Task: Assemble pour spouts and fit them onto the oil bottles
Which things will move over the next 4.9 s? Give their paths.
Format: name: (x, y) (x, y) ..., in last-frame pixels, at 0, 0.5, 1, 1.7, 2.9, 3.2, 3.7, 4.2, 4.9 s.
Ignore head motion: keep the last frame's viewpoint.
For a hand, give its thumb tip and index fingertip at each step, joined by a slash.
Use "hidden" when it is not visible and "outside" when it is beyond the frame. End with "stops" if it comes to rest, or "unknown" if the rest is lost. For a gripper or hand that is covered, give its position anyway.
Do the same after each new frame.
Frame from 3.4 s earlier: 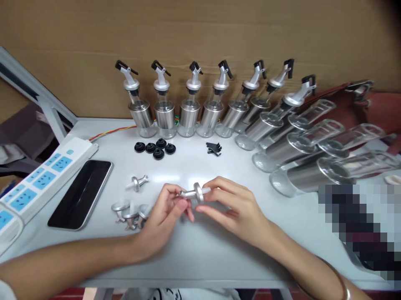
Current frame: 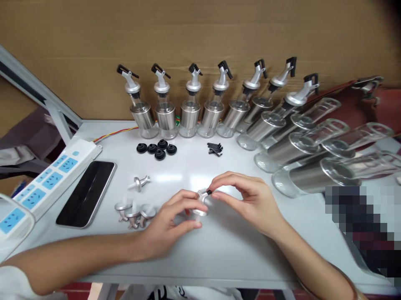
silver pour spout: (201, 204) (202, 206) (207, 210) (209, 204) (220, 196) (212, 198) (213, 199) (214, 197) (203, 199)
small black spout tip cap: (209, 192) (211, 193) (216, 201) (226, 194) (229, 183) (220, 187) (225, 194) (231, 197) (221, 201)
black ribbed rubber stopper: (160, 154) (160, 154) (160, 154) (160, 154) (205, 216) (203, 213) (199, 202) (193, 199) (190, 202)
left hand: (200, 222)/(210, 212) (198, 220)/(211, 210) (201, 227)/(216, 223) (190, 203)/(188, 180) (184, 209)/(195, 219) (184, 206)/(193, 215) (195, 212)/(189, 201) (194, 201)/(192, 204) (191, 199)/(194, 206)
right hand: (212, 192)/(210, 192) (212, 192)/(201, 191) (217, 200)/(200, 202) (226, 196)/(209, 195) (224, 181)/(218, 186) (216, 187)/(213, 190) (220, 194)/(215, 192) (226, 192)/(218, 192) (216, 201)/(207, 200)

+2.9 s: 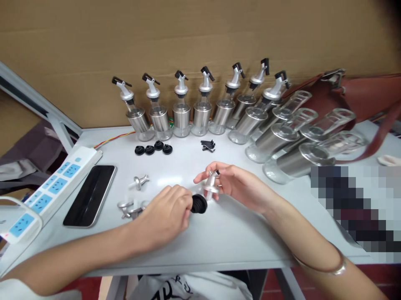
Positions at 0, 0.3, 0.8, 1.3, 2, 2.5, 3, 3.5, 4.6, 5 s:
silver pour spout: (211, 185) (204, 188) (205, 188) (205, 185) (196, 189) (198, 194) (194, 194) (198, 198) (198, 203) (197, 205)
small black spout tip cap: (217, 172) (210, 177) (215, 182) (219, 183) (211, 189) (209, 195) (208, 201) (212, 199) (210, 207) (210, 208)
black ribbed rubber stopper: (199, 204) (198, 202) (194, 194) (189, 191) (185, 192) (189, 199) (181, 194) (186, 199) (187, 202) (187, 204)
left hand: (180, 201)/(190, 208) (181, 199)/(189, 206) (191, 203)/(185, 194) (189, 192)/(188, 197) (186, 191)/(190, 199) (190, 201)/(192, 205) (181, 192)/(186, 202) (189, 201)/(190, 206) (190, 203)/(185, 215) (190, 207)/(186, 215)
right hand: (214, 171)/(209, 176) (207, 177)/(205, 181) (210, 182)/(206, 181) (214, 179)/(208, 180) (205, 187)/(198, 188) (204, 193)/(195, 191) (203, 208)/(188, 191) (205, 205)/(196, 198) (205, 217)/(194, 207) (204, 218)/(192, 209)

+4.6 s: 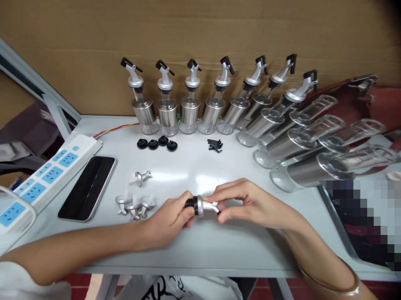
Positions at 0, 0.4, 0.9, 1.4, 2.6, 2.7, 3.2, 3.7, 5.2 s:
silver pour spout: (205, 207) (204, 208) (199, 207) (200, 200) (196, 200) (195, 201) (196, 201) (194, 205) (195, 193)
small black spout tip cap: (219, 212) (218, 213) (213, 214) hidden hidden hidden hidden hidden (190, 177)
black ribbed rubber stopper: (193, 205) (193, 207) (188, 205) (194, 204) (196, 209) (195, 210) (195, 210) (193, 214) (193, 204)
left hand: (196, 206)/(189, 217) (195, 209)/(190, 217) (192, 204)/(191, 214) (184, 203)/(186, 209) (196, 214)/(191, 200) (195, 214)/(190, 200) (192, 219)/(189, 202) (188, 224)/(186, 208) (192, 208)/(194, 197)
right hand: (215, 224)/(201, 211) (213, 225)/(198, 212) (208, 223)/(195, 211) (201, 205)/(192, 195) (202, 222)/(194, 202) (202, 222)/(193, 202) (204, 221)/(192, 204) (202, 224)/(191, 213) (212, 177)/(213, 158)

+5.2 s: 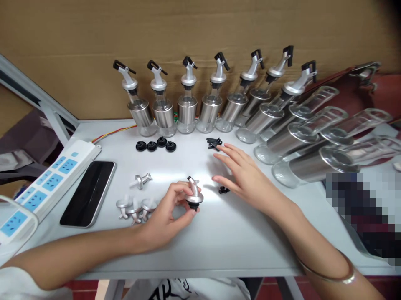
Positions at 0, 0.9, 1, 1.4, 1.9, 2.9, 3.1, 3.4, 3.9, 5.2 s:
silver pour spout: (195, 194) (196, 201) (196, 202) (195, 201) (193, 197) (198, 207) (198, 207) (196, 205) (198, 210) (199, 219)
small black spout tip cap: (189, 178) (193, 186) (194, 186) (196, 187) (195, 183) (199, 192) (199, 192) (197, 189) (198, 192) hidden
black ribbed rubber stopper: (194, 205) (193, 211) (193, 210) (191, 210) (189, 207) (193, 215) (193, 216) (191, 213) (193, 219) (189, 226)
black flip lever: hidden (215, 155) (211, 167) (208, 183) (208, 194) (206, 197) (206, 197) (203, 191) (206, 198) (208, 207)
left hand: (193, 209)/(194, 199) (195, 210)/(199, 207) (195, 210)/(196, 202) (196, 212)/(193, 189) (193, 206)/(193, 187) (196, 217)/(201, 187) (196, 217)/(203, 186) (196, 215)/(201, 184) (198, 222)/(202, 192) (194, 231)/(208, 201)
right hand: (212, 177)/(212, 157) (220, 170)/(209, 165) (218, 174)/(207, 172) (216, 184)/(208, 190) (209, 193)/(202, 184) (203, 196)/(196, 193) (203, 197)/(196, 191) (205, 198)/(192, 185) (211, 210)/(198, 193) (213, 236)/(208, 199)

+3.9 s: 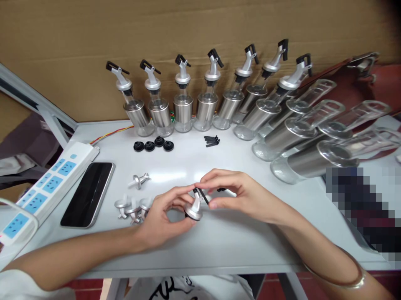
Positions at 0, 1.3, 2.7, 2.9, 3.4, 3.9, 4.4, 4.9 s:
silver pour spout: (195, 208) (195, 218) (191, 225) (188, 220) (187, 206) (190, 209) (190, 199) (190, 201)
black ribbed rubber stopper: (190, 217) (185, 224) (183, 236) (180, 231) (181, 217) (186, 218) (187, 209) (185, 211)
black flip lever: (202, 196) (204, 205) (200, 211) (195, 205) (192, 195) (195, 196) (197, 188) (196, 189)
left hand: (195, 221)/(198, 191) (191, 229)/(204, 199) (190, 242)/(199, 208) (189, 236)/(192, 202) (191, 219)/(187, 188) (191, 222)/(186, 194) (196, 209)/(194, 181) (193, 215)/(188, 185)
right hand: (206, 208)/(194, 191) (208, 234)/(204, 197) (199, 238)/(201, 201) (196, 226)/(201, 200) (194, 217)/(190, 193) (197, 212)/(195, 200) (201, 196)/(191, 180) (194, 207)/(188, 184)

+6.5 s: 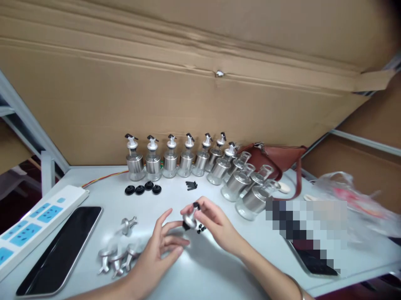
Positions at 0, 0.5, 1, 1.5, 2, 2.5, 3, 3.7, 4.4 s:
silver pour spout: (190, 219) hidden hidden hidden (200, 235) (196, 195) (189, 199) (188, 212) (191, 228)
black ribbed rubber stopper: (186, 226) hidden hidden hidden hidden (191, 208) (187, 213) (186, 227) hidden
black flip lever: (196, 206) (243, 163) (236, 169) (232, 185) (207, 229) (199, 179) (189, 181) (192, 196) (199, 214)
glass oil bottle with steel sleeve: (237, 183) (236, 185) (234, 184) (214, 186) (178, 242) (177, 241) (177, 240) (179, 248) (180, 254)
left hand: (182, 243)/(171, 213) (179, 244)/(179, 225) (178, 246)/(180, 227) (181, 249)/(173, 219) (186, 270)/(183, 232) (190, 270)/(184, 235) (190, 267)/(185, 228) (194, 274)/(189, 232) (194, 284)/(186, 232)
right hand: (193, 211)/(191, 215) (239, 162)/(242, 170) (232, 169)/(236, 175) (222, 184)/(221, 184) (206, 236)/(185, 232) (202, 181)/(183, 196) (200, 180)/(178, 198) (192, 215)/(175, 213) (194, 223)/(181, 222)

